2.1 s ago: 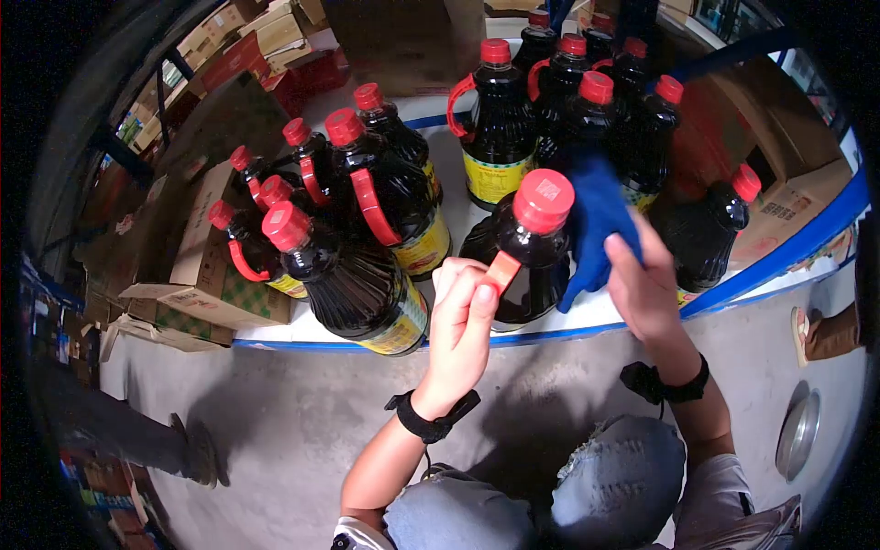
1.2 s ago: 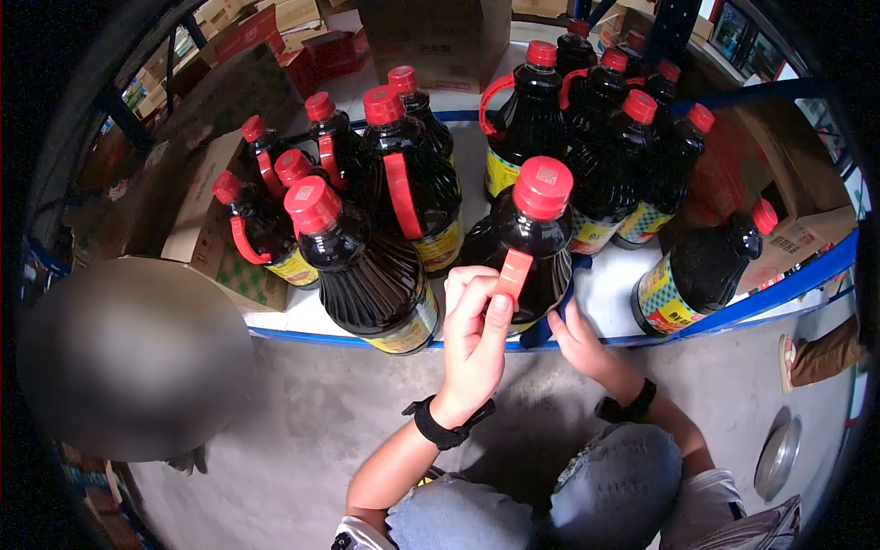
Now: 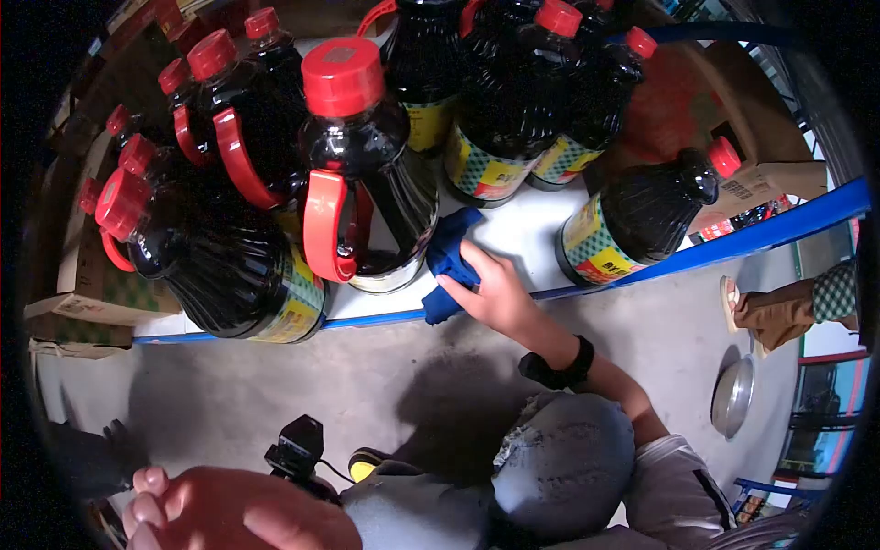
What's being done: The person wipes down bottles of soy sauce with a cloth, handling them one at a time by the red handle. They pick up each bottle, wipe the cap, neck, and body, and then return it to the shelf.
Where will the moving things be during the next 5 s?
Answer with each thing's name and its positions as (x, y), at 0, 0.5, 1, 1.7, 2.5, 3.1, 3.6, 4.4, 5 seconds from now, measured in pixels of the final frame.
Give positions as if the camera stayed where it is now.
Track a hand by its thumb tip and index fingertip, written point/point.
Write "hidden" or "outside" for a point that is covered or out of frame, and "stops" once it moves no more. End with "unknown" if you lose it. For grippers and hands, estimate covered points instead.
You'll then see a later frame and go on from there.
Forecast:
blue cloth: (451, 261) (501, 234) (721, 237) (631, 277) (654, 258) (696, 191) (645, 172) (685, 201) (675, 222)
soy sauce bottle with red cap and handle: (639, 217) (639, 217) (639, 217) (639, 217) (596, 201) (615, 202) (607, 223) (619, 210) (615, 207)
right hand: (446, 280)/(449, 251) (501, 248)/(520, 213) (705, 252)/(743, 243) (633, 288)/(643, 286) (650, 266)/(668, 242) (683, 192)/(709, 172) (641, 179)/(666, 142) (697, 159)/(676, 144) (658, 235)/(666, 207)

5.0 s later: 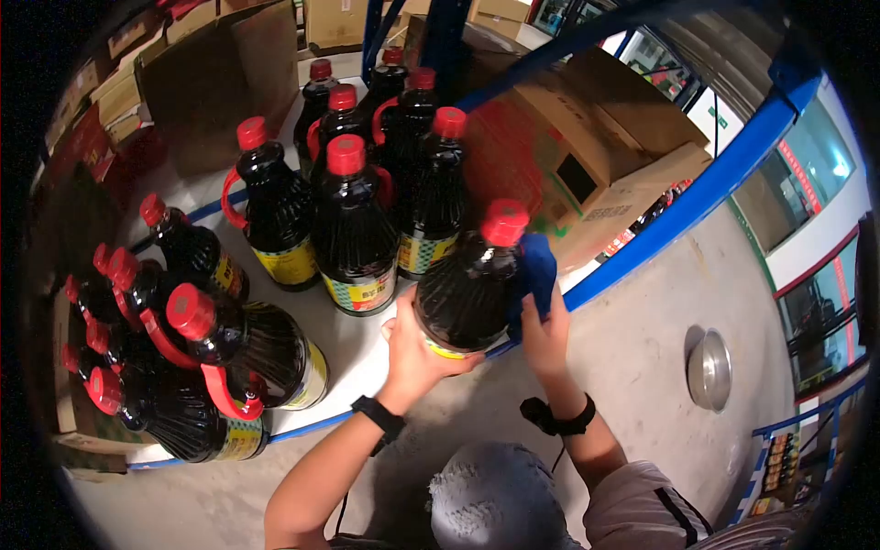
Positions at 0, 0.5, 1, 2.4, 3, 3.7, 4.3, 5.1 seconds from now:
blue cloth: (536, 279) (546, 329) (493, 309) (469, 304) (445, 296) (531, 345) (471, 402) (443, 391)
soy sauce bottle with red cap and handle: (470, 289) (476, 293) (453, 285) (395, 316) (388, 317) (452, 305) (462, 309) (445, 324)
left hand: (482, 355)/(426, 286) (478, 362)/(409, 258) (475, 340)/(418, 266) (391, 365)/(364, 306) (392, 365)/(364, 309) (460, 353)/(419, 278) (466, 341)/(429, 268) (393, 287)/(440, 269)
right hand: (519, 300)/(526, 267) (536, 339)/(556, 314) (490, 349)/(507, 312) (508, 323)/(486, 316) (472, 321)/(452, 306) (519, 367)/(526, 354) (490, 411)/(474, 407) (458, 410)/(433, 402)

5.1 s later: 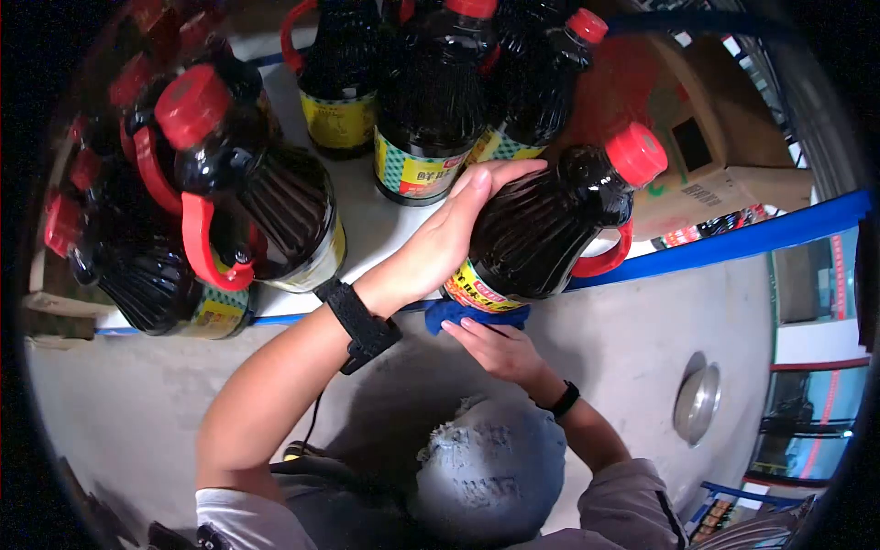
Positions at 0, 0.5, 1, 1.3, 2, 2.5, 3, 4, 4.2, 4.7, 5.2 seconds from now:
blue cloth: (470, 318) (507, 242) (488, 273) (512, 263) (511, 178) (506, 287) (569, 293) (609, 263) (619, 272) (414, 148) (492, 215)
soy sauce bottle with red cap and handle: (543, 231) (498, 248) (495, 236) (492, 234) (505, 245) (492, 236) (450, 262) (450, 262) (450, 262) (450, 262) (509, 232)
left hand: (484, 165)/(537, 171) (469, 125)/(547, 165) (483, 125)/(537, 165) (476, 131)/(531, 155) (462, 167)/(487, 160) (452, 186)/(467, 159) (473, 138)/(560, 179) (517, 237)/(548, 221) (498, 217)/(538, 209) (407, 149)/(447, 118) (540, 283)/(546, 186)
right hand: (479, 344)/(456, 327) (529, 284)/(504, 255) (526, 297)/(496, 275) (515, 285)/(483, 247) (550, 234)/(517, 166) (449, 294)/(440, 282) (636, 286)/(624, 234) (807, 284)/(807, 257) (812, 298)/(809, 263) (675, 236)/(666, 208) (657, 187)/(624, 165)

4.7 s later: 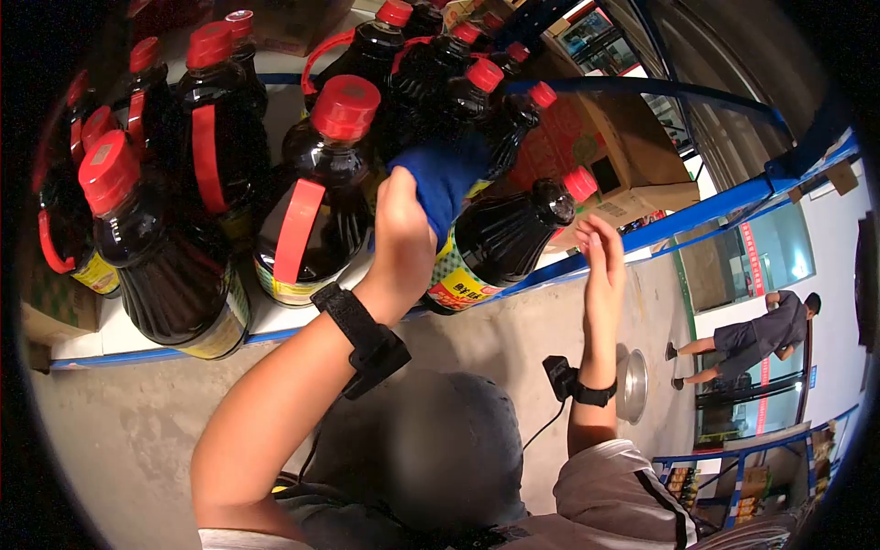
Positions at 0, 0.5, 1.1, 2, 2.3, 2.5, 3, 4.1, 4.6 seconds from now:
blue cloth: (440, 179) (477, 227) (470, 232) (479, 266) (487, 257) (474, 265) (484, 258) (490, 275) (467, 264)
soy sauce bottle with red cap and handle: (502, 243) (510, 232) (511, 228) (517, 252) (511, 258) (514, 257) (506, 266) (511, 270) (516, 276)
left hand: (437, 179)/(463, 161) (510, 273)/(515, 207) (507, 273)/(499, 207) (485, 309)/(523, 283) (510, 306)/(545, 260) (487, 311)/(514, 259) (536, 313)/(531, 242) (515, 335)/(551, 291) (480, 308)/(506, 265)
right hand: (596, 234)/(587, 218) (579, 205)/(555, 192) (575, 210)/(561, 210) (575, 239)/(562, 250) (570, 238)/(559, 249) (580, 238)/(566, 254) (588, 258)/(576, 266) (590, 273)/(575, 283) (587, 260)/(587, 265)

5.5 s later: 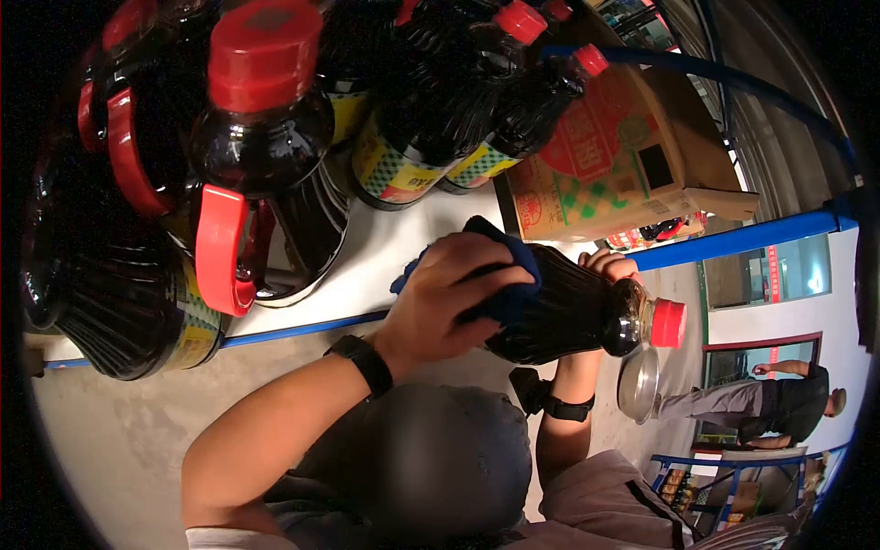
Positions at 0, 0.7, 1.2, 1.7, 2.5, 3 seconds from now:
blue cloth: (478, 275) (477, 281) (520, 290) (483, 273) (507, 261) (492, 268)
soy sauce bottle with red cap and handle: (553, 305) (546, 325) (546, 326) (553, 326) (565, 332) (553, 298)
left hand: (491, 323)/(527, 277) (489, 330)/(523, 287) (580, 381)/(606, 323) (508, 317)/(538, 268) (500, 294)/(519, 267) (518, 320)/(537, 251)
right hand: (634, 277)/(604, 280) (634, 313)/(606, 313) (645, 320)/(606, 316) (644, 313)/(609, 314) (637, 314)/(602, 320) (629, 269)/(597, 275)

